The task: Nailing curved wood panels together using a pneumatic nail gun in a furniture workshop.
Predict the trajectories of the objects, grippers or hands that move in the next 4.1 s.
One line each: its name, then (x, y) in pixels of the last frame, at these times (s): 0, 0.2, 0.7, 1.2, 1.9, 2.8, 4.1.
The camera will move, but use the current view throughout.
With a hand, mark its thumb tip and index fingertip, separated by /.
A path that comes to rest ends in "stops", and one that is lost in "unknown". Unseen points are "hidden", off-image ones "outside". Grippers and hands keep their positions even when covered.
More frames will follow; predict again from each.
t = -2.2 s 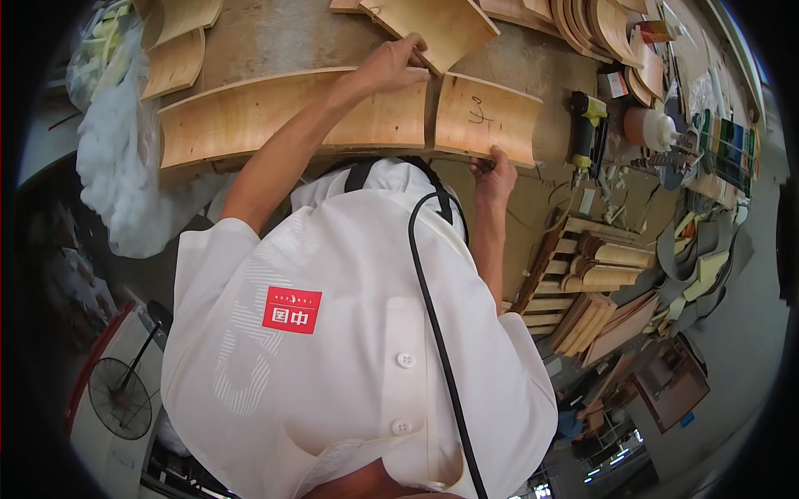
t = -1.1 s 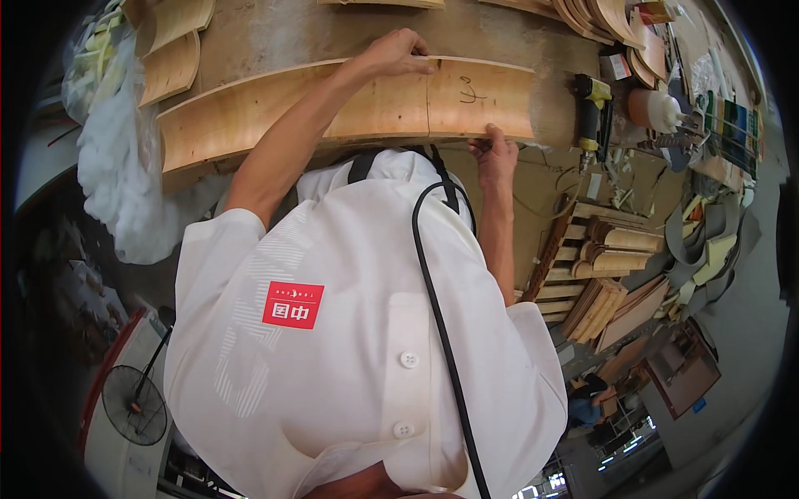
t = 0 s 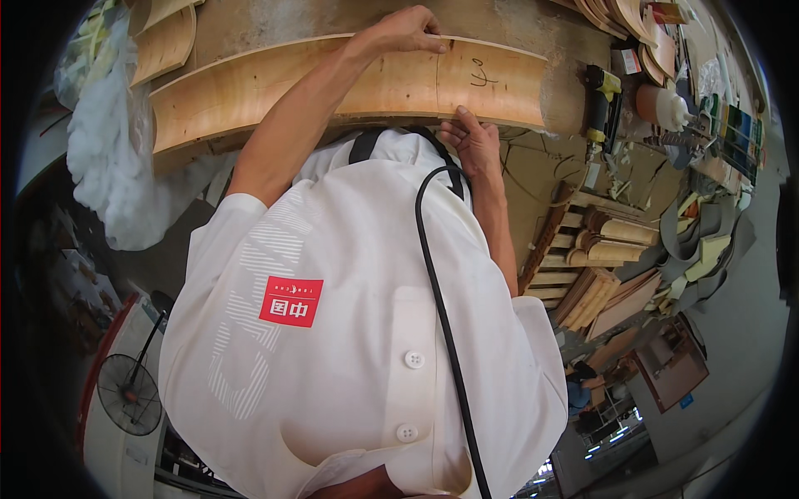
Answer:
short curved panel marked 40: (491, 81) (491, 82) (491, 81) (492, 82) (491, 82) outside outside
left hand: (441, 48)/(431, 43) (441, 49)/(431, 44) (441, 49)/(433, 43) (442, 50)/(432, 44) (441, 56)/(433, 40) outside (305, 121)/(302, 117)
right hand: (461, 108)/(454, 112) (461, 108)/(453, 112) (461, 108)/(454, 112) (461, 110)/(454, 114) (459, 114)/(452, 118) (544, 0)/outside outside

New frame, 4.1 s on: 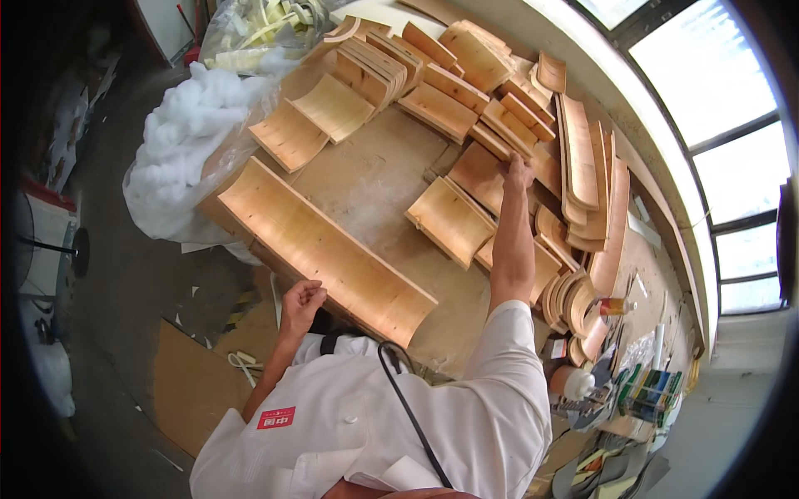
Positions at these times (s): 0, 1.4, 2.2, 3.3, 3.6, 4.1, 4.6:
short plain curved plywood panel: (539, 166) (487, 361) (488, 335) (469, 344) (458, 342) (458, 341) (451, 346)
left hand: (321, 291)/(319, 284) (429, 279)/(430, 269) (462, 338)/(467, 300) (454, 312)/(451, 293) (449, 323)/(445, 323) (436, 323)/(432, 320) (414, 304)/(423, 288)
right hand: (512, 153)/(515, 157) (505, 383)/(530, 376) (516, 320)/(521, 307) (496, 348)/(505, 338) (496, 339)/(503, 331) (443, 354)/(428, 352) (428, 352)/(422, 349)

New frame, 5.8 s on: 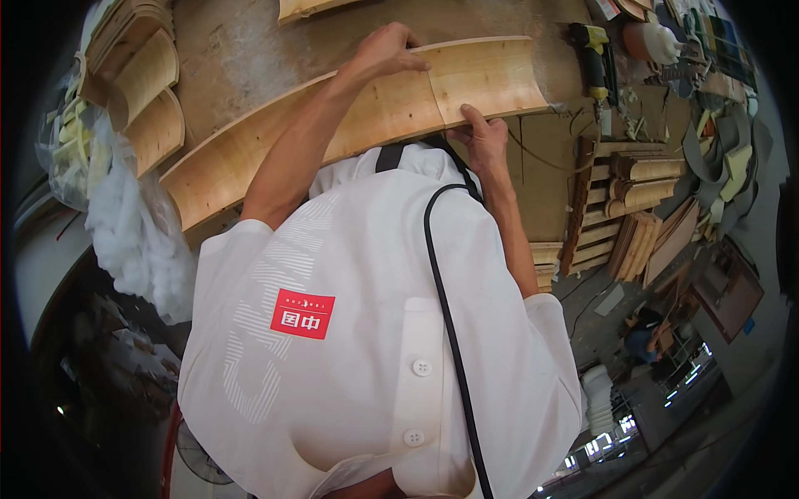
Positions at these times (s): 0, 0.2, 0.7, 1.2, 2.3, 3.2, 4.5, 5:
left hand: (423, 67)/(415, 54) (425, 65)/(413, 51) (424, 65)/(414, 52) (424, 64)/(414, 53) (424, 64)/(418, 51) (439, 72)/(436, 53) (423, 71)/(416, 56) (418, 68)/(408, 51)
right hand: (465, 105)/(459, 107) (465, 105)/(458, 107) (463, 103)/(458, 106) (464, 105)/(457, 108) (436, 130)/(429, 133) (462, 123)/(453, 135) (442, 130)/(431, 139) (438, 131)/(427, 132)

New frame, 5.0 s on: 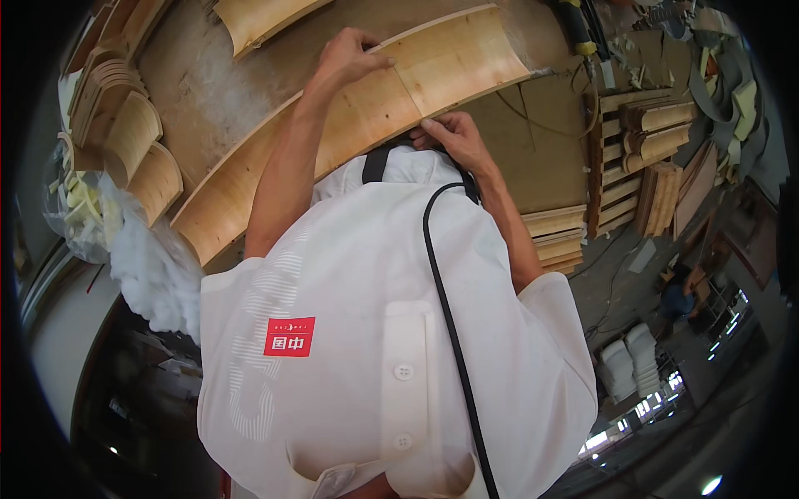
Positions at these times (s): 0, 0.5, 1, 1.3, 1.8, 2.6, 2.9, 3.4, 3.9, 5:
long curved plywood panel: (281, 150) (296, 138) (289, 134) (292, 132) (301, 143) (295, 140) (291, 131) (283, 128) stops
short plain curved plywood panel: (457, 60) (450, 61) (444, 59) (450, 55) (444, 55) (449, 56) (448, 58) (434, 62) stops
yellow pneumatic nail gun: (578, 21) (578, 21) (574, 16) (572, 13) (567, 8) (567, 134) (477, 156) (454, 160) stops
right hand: (424, 123)/(414, 125) (414, 124)/(404, 123) (408, 125)/(398, 123) (417, 122)/(408, 120) (559, 38)/(580, 25) (540, 134)/(558, 126) (454, 162)/(471, 148) (431, 172)/(445, 149) (433, 166)/(445, 146) (428, 167)/(440, 152)

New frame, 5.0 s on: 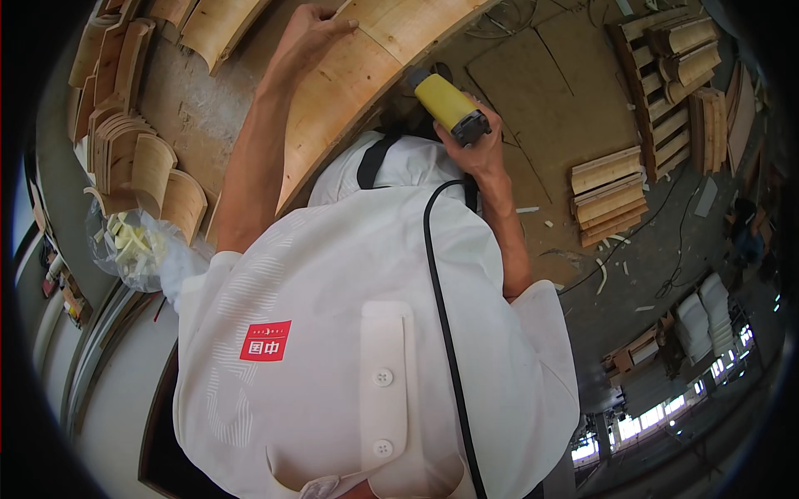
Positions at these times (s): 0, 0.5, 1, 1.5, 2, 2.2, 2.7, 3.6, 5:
long curved plywood panel: (296, 125) (295, 126) (297, 127) (301, 125) (296, 150) (295, 155) (305, 152) (312, 153) (312, 151)
short plain curved plywood panel: (417, 17) (418, 18) (420, 20) (426, 12) (432, 8) (433, 9) (426, 16) (423, 29) (425, 20)
yellow pneumatic nail gun: (447, 105) (446, 105) (449, 107) (483, 109) (575, 42) outside outside outside outside
left hand: (354, 24)/(347, 24) (355, 23)/(348, 24) (354, 23)/(340, 32) (356, 24)/(349, 27) (362, 33)/(354, 29) (365, 36)/(354, 31) (377, 28)/(364, 20) stops
right hand: (438, 122)/(445, 103) (439, 123)/(446, 101) (440, 123)/(446, 102) (470, 126)/(479, 103) (549, 54)/(562, 42) outside outside outside outside

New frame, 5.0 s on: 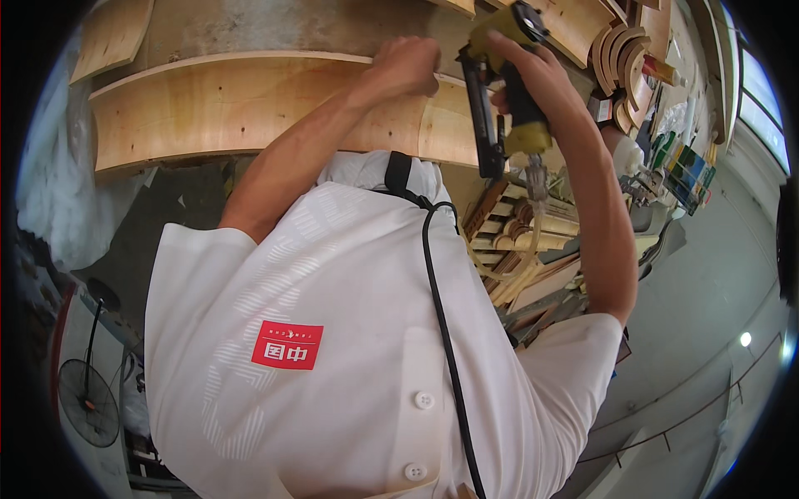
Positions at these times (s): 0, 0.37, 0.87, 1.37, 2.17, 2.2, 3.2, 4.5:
long curved plywood panel: (262, 104) (260, 104) (262, 108) (265, 106) (258, 120) stops
short plain curved plywood panel: (449, 122) (455, 122) (473, 124) (476, 125) (484, 117) (483, 116) (483, 119) (478, 121)
yellow pneumatic nail gun: (509, 81) (508, 153) (456, 177) (451, 171) (457, 150) (456, 149) (455, 154) (450, 158)
left hand: (425, 88)/(427, 69) (424, 91)/(426, 69) (418, 91)/(423, 73) (418, 92)/(420, 82) (427, 98)/(430, 87) stops
right hand: (488, 40)/(488, 62) (491, 157)/(491, 152) (440, 188)/(445, 174) (433, 185)/(435, 173) (436, 160)/(437, 157) (436, 159)/(437, 156) (433, 164)/(435, 155) (429, 168)/(429, 163)

